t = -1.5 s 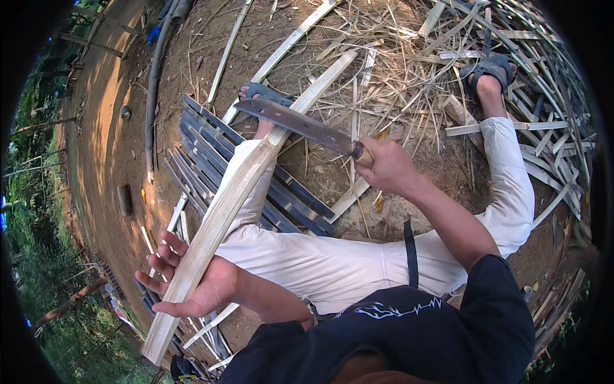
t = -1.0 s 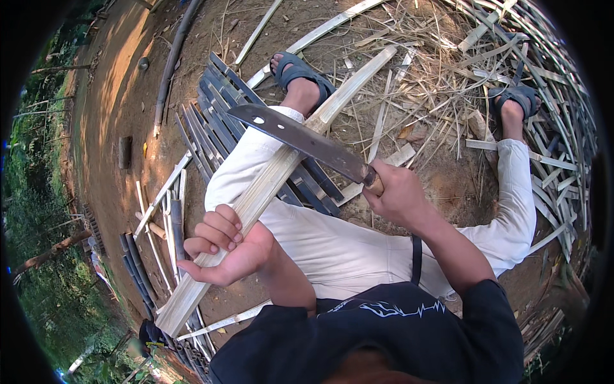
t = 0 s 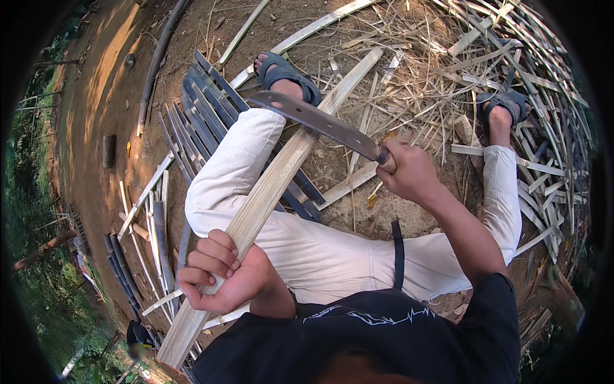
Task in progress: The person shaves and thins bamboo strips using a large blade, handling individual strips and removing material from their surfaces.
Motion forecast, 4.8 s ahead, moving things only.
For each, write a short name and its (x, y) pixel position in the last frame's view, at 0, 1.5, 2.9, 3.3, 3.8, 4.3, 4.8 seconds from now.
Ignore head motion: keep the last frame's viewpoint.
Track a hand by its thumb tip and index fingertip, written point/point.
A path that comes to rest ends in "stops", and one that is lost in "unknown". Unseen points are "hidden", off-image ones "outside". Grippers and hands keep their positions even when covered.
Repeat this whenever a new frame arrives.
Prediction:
machete with wooden handle: (331, 128) (394, 65) (323, 124) (294, 168) (321, 136) (336, 122) (347, 110)
long bamboo strip, pale inside and dark outside: (283, 168) (291, 135) (269, 152) (269, 147) (265, 156) (263, 158) (280, 149)
left hand: (175, 287)/(208, 282) (157, 265)/(187, 270) (162, 321)/(170, 253) (174, 301)/(190, 236) (181, 296)/(195, 227) (181, 288)/(197, 222) (198, 313)/(205, 233)
right hand: (381, 165)/(387, 154) (411, 96)/(413, 92) (365, 177)/(369, 163) (361, 199)/(365, 187) (370, 187)/(375, 175) (382, 174)/(390, 167) (390, 151)/(394, 145)

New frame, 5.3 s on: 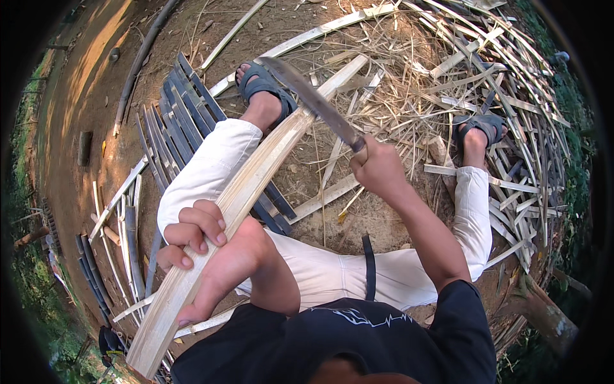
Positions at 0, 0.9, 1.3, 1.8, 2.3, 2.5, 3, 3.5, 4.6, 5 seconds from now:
machete with wooden handle: (324, 109) (380, 86) (377, 79) (385, 84) (385, 108) stops
long bamboo strip, pale inside and dark outside: (264, 161) (267, 137) (262, 133) (190, 163) (95, 133) (87, 90) (267, 16) (271, 42) (342, 53) (326, 72)
left hand: (178, 331)/(183, 256) (145, 298)/(165, 234) (136, 295)/(156, 233) (55, 339)/(58, 303) unknown
right hand: (356, 154)/(364, 154) (396, 118)/(400, 115) (390, 112)/(396, 110) (395, 116)/(400, 114) (384, 161)/(384, 131) (387, 207)/(382, 213) (376, 222)/(384, 196) (360, 212)/(363, 209) (316, 66)/(367, 18) (354, 139)/(380, 103)

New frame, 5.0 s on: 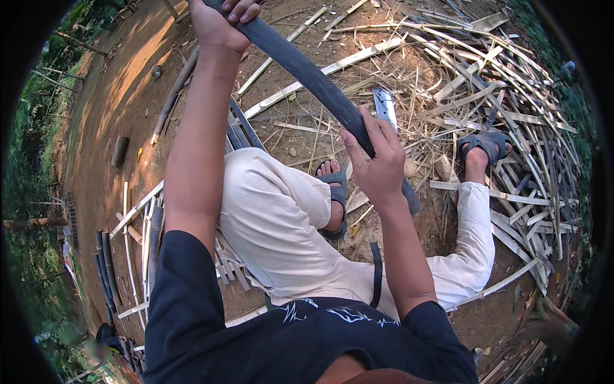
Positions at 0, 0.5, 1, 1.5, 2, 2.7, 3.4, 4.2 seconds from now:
machete with wooden handle: (387, 115) (387, 115) (387, 115) (387, 115) (388, 123) (390, 169) (357, 180) (360, 175)
long bamboo strip, pale inside and dark outside: (321, 86) (304, 113) (321, 108) (337, 145) (326, 174) (333, 194) (329, 209) (330, 209)
left hand: outside (163, 24)/(184, 21) (279, 55)/(306, 86) (331, 153)/(345, 167) (303, 211)/(314, 223) (306, 244)/(307, 231) (305, 255)/(309, 254) (306, 259)/(310, 260)
right hand: (346, 136)/(363, 108) (391, 216)/(403, 199) (329, 239)/(330, 233) (307, 226)/(301, 229) (389, 151)/(400, 144) (404, 226)/(415, 213) (395, 209)/(403, 201) (394, 196)/(401, 188)

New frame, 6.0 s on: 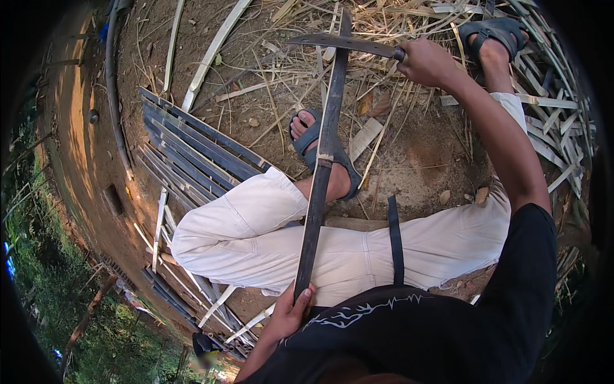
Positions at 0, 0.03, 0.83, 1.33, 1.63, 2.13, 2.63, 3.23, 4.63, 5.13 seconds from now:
machete with wooden handle: (357, 45) (356, 46) (351, 131) (344, 174) (358, 143) (370, 118) (375, 90) (384, 29) (350, 152) (359, 131)
long bamboo strip, pale inside and dark outside: (323, 168) (323, 168) (324, 179) (326, 199) (330, 183) (332, 175) (334, 165) (336, 152) (330, 180) (333, 176)
left hand: (309, 291)/(314, 292) (310, 290)/(314, 291) (306, 281)/(302, 276) stops
right hand: (403, 60)/(406, 54) (402, 57)/(406, 51) (406, 150)/(413, 137) (399, 181)/(406, 167) (407, 167)/(413, 154) (418, 145)/(425, 133) (421, 108)/(428, 98) (422, 56)/(428, 53) (405, 181)/(413, 165) (410, 166)/(417, 154)

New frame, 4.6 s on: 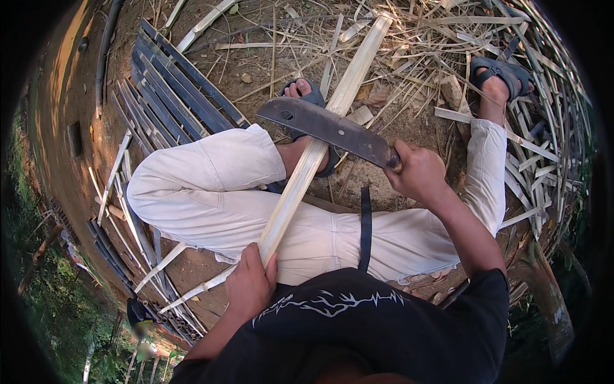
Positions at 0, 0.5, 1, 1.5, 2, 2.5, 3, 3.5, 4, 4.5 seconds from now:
machete with wooden handle: (341, 132) (354, 116) (377, 90) (373, 83) (394, 43) (378, 50) (367, 78) (312, 179) (343, 133) (374, 84)
long bamboo strip, pale inside and dark outside: (314, 154) (318, 151) (317, 147) (315, 134) (312, 137) (310, 131) (313, 136) (306, 167) (311, 156) (317, 150)
left hand: (276, 259)/(257, 252) (280, 260)/(260, 252) (274, 262)/(255, 253) (267, 259)/(248, 252) (264, 261)/(245, 256) (264, 264)/(247, 256) (271, 259)/(259, 254) (277, 257)/(270, 254) (278, 259)/(272, 254) (283, 263)/(277, 254)
right hand: (388, 173)/(399, 160) (396, 161)/(406, 151) (413, 125)/(421, 117) (415, 103)/(422, 97) (412, 80)/(420, 79) (409, 82)/(414, 77) (390, 129)/(399, 122) (374, 185)/(381, 174) (390, 162)/(395, 153) (406, 126)/(410, 121)

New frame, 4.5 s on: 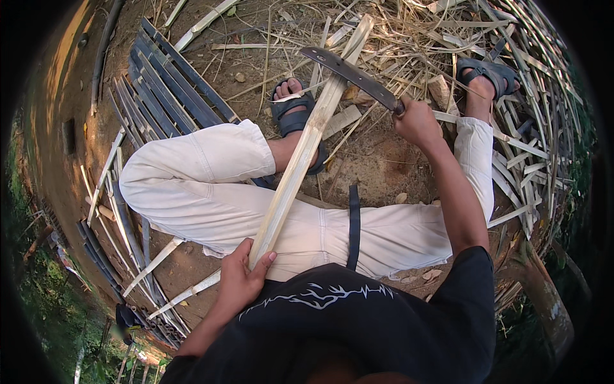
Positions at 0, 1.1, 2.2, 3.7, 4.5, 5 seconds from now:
machete with wooden handle: (363, 82) (387, 43) (385, 110) (383, 118) stops
long bamboo strip, pale inside and dark outside: (307, 146) (301, 132) (88, 146) hidden hidden hidden
left hand: (271, 257)/(264, 249) (258, 252)/(253, 251) (146, 223)/(143, 226) (108, 23)/(121, 8) outside outside
right hand: (394, 125)/(398, 121) (405, 77)/(407, 77) (368, 128)/(384, 127) unknown

